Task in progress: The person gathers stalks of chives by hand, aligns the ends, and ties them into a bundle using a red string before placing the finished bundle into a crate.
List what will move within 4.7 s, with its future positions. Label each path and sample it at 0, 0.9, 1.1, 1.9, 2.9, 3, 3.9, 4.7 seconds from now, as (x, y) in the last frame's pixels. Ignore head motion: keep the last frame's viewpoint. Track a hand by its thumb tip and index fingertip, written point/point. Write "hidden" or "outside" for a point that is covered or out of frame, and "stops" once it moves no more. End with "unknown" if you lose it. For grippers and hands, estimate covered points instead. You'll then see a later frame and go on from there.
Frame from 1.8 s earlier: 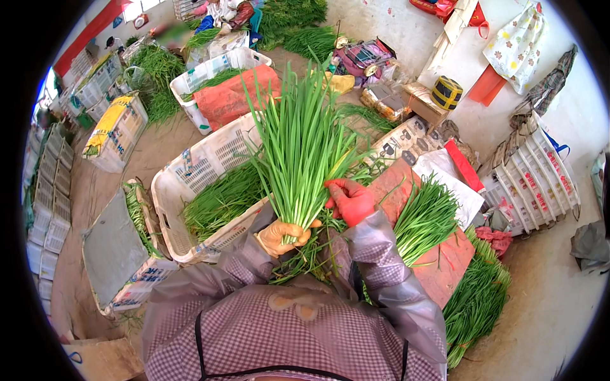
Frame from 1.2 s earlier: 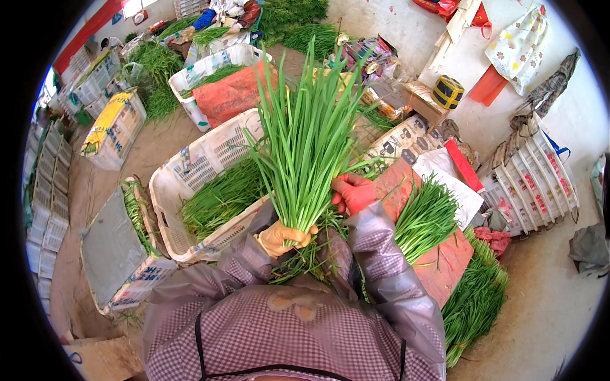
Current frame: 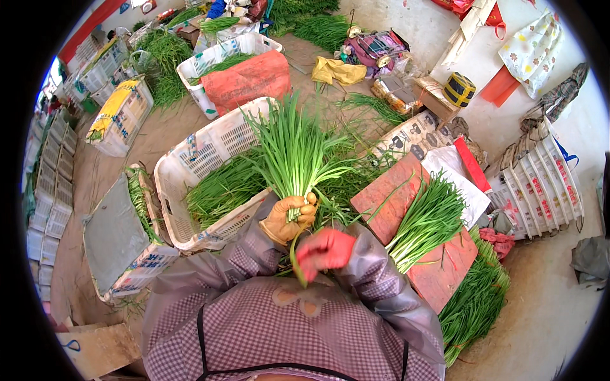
bunch of green chives: (295, 160) (299, 154) (296, 157) (297, 149) (296, 141) (300, 139) (295, 146) (299, 145)
left hand: (300, 201)/(313, 199) (307, 211)/(309, 212) (303, 208)/(309, 206) (296, 210)/(309, 207) (303, 233)/(309, 218) (304, 235)/(311, 218) (289, 227)/(296, 220) (292, 229)/(298, 224)
right hand: (303, 252)/(301, 256) (314, 200)/(323, 202) (312, 212)/(320, 211) (319, 181)/(318, 186) (320, 107)/(321, 87) (317, 103)/(316, 96) (353, 133)/(352, 106) (349, 132)/(351, 109)

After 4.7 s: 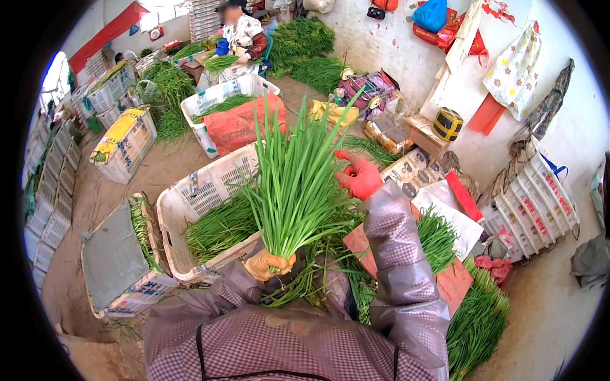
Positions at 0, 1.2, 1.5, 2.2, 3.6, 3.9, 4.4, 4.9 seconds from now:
bunch of green chives: (292, 189) (307, 181) (331, 176) (295, 175) (280, 191) (280, 193) (287, 211) (287, 225)
left hand: (286, 265)/(291, 261) (283, 265)/(289, 251) (259, 228)/(265, 211) (221, 177)/(224, 148) (209, 168)/(214, 150) (210, 169)/(215, 152) (231, 176)/(243, 161) (238, 187)/(261, 180)
right hand: (337, 176)/(338, 155) (370, 147)/(374, 122) (424, 140)/(424, 137) (400, 188)/(393, 183) (338, 169)/(338, 161) (375, 178)/(371, 182) (303, 160)/(292, 139) (293, 163)/(290, 156)

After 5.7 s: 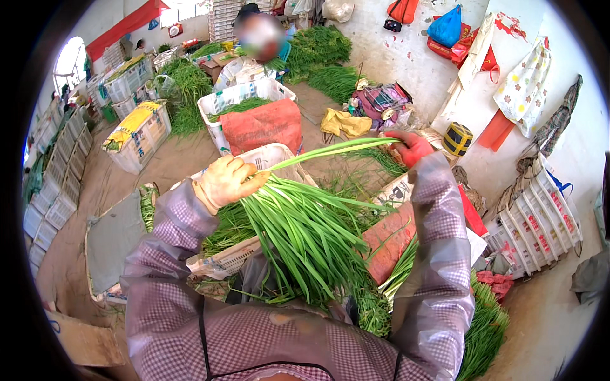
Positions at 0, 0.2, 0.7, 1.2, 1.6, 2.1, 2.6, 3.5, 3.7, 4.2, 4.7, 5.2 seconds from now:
bunch of green chives: (300, 221) (296, 217) (338, 193) (381, 176) (382, 191) (399, 197) (384, 199) (316, 221) (310, 214) (324, 211) (364, 236) (376, 259)
left hand: (250, 181)/(264, 175) (246, 176)/(259, 167) (281, 174)/(289, 162) (336, 219)/(331, 193) (326, 189)/(327, 186) (353, 228)/(346, 227) (326, 216)/(333, 215) (302, 248)/(320, 243) (296, 242)/(316, 236) (316, 239)/(330, 236) (341, 258)/(359, 258) (366, 299)/(382, 272)
right hand: (391, 149)/(387, 133) (418, 154)/(423, 127) (301, 210)/(288, 193) (356, 196)/(337, 185) (378, 211)/(353, 198) (389, 214)/(369, 203) (371, 224)/(352, 217) (296, 283)/(302, 255) (293, 277)/(309, 244) (315, 243)/(334, 224) (351, 250)/(363, 242) (376, 267)/(374, 252)

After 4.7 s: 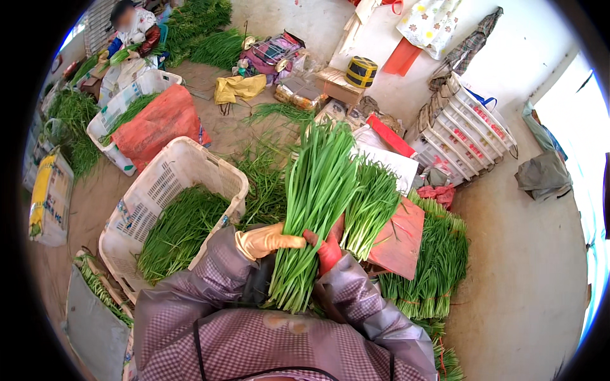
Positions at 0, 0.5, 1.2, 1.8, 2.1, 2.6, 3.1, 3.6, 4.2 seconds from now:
bunch of green chives: (313, 210) (334, 227) (448, 192) (448, 204) (440, 211) (375, 200) (370, 203) stops
left hand: (303, 245)/(317, 232) (346, 273)/(345, 236) (438, 222)/(439, 193) (427, 239)/(426, 223) (436, 232)/(432, 203) (370, 222)/(351, 203) (363, 235)/(341, 200) (364, 233)/(340, 199) (365, 239)/(345, 199)
right hand: (307, 230)/(311, 213) (337, 234)/(326, 218) (425, 226)/(440, 198) (426, 223)/(432, 210) (442, 211)/(433, 202) (383, 199)/(372, 196) (378, 202)/(398, 196) (350, 249)/(354, 248) (367, 237)/(366, 239)

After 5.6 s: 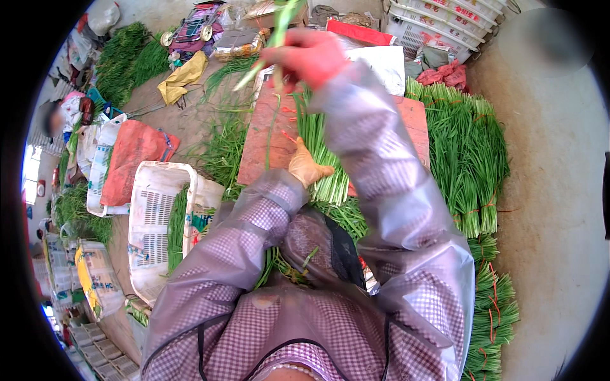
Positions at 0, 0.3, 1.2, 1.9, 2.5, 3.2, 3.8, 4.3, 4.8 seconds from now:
bunch of green chives: (319, 138) (323, 134) (334, 122) (335, 125) (339, 125) (331, 124) (334, 126) (336, 124) (335, 119)
red string: hidden hidden hidden hidden hidden (327, 165) (337, 164) (336, 168) (317, 155)
single chive stalk: (274, 40) (269, 123) hidden hidden hidden hidden hidden hidden hidden
right hand: (279, 66)/(277, 69) (280, 137)/(281, 135) (340, 136)/(332, 139) (350, 176)/(350, 174) (367, 171)/(370, 169) (330, 156)/(327, 156) (332, 172)/(338, 182) (334, 183)/(335, 180) (319, 155)/(317, 149)

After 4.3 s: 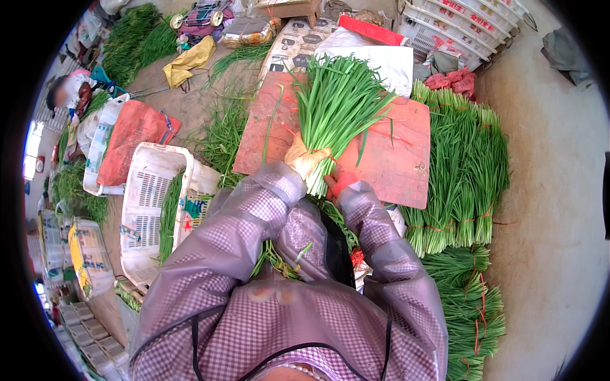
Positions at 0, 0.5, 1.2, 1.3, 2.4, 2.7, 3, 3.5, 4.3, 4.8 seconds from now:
bunch of green chives: (332, 119) (331, 114) (338, 110) (328, 109) (325, 111) (325, 111) (325, 111) (325, 113) (326, 99) (371, 150)
red string: (329, 164) (310, 150) (302, 131) (293, 133) (295, 131) (294, 131) (294, 130) (291, 128) hidden hidden
left hand: (327, 151)/(307, 131) (318, 150)/(303, 133) (306, 158)/(310, 142) (302, 158)/(310, 142) (285, 128)/(291, 129) (285, 128)/(292, 130) (284, 129)/(291, 129) (286, 128)/(288, 125) (297, 131)/(298, 118) (297, 175)/(294, 126)
right hand: (327, 179)/(328, 176) (312, 149)/(310, 143) (294, 132)/(300, 131) (295, 132)/(302, 131) (296, 136)/(299, 138) (296, 136)/(299, 136) (295, 137)/(295, 136) (289, 132)/(290, 122) (273, 111)/(272, 108) (294, 113)/(290, 112)

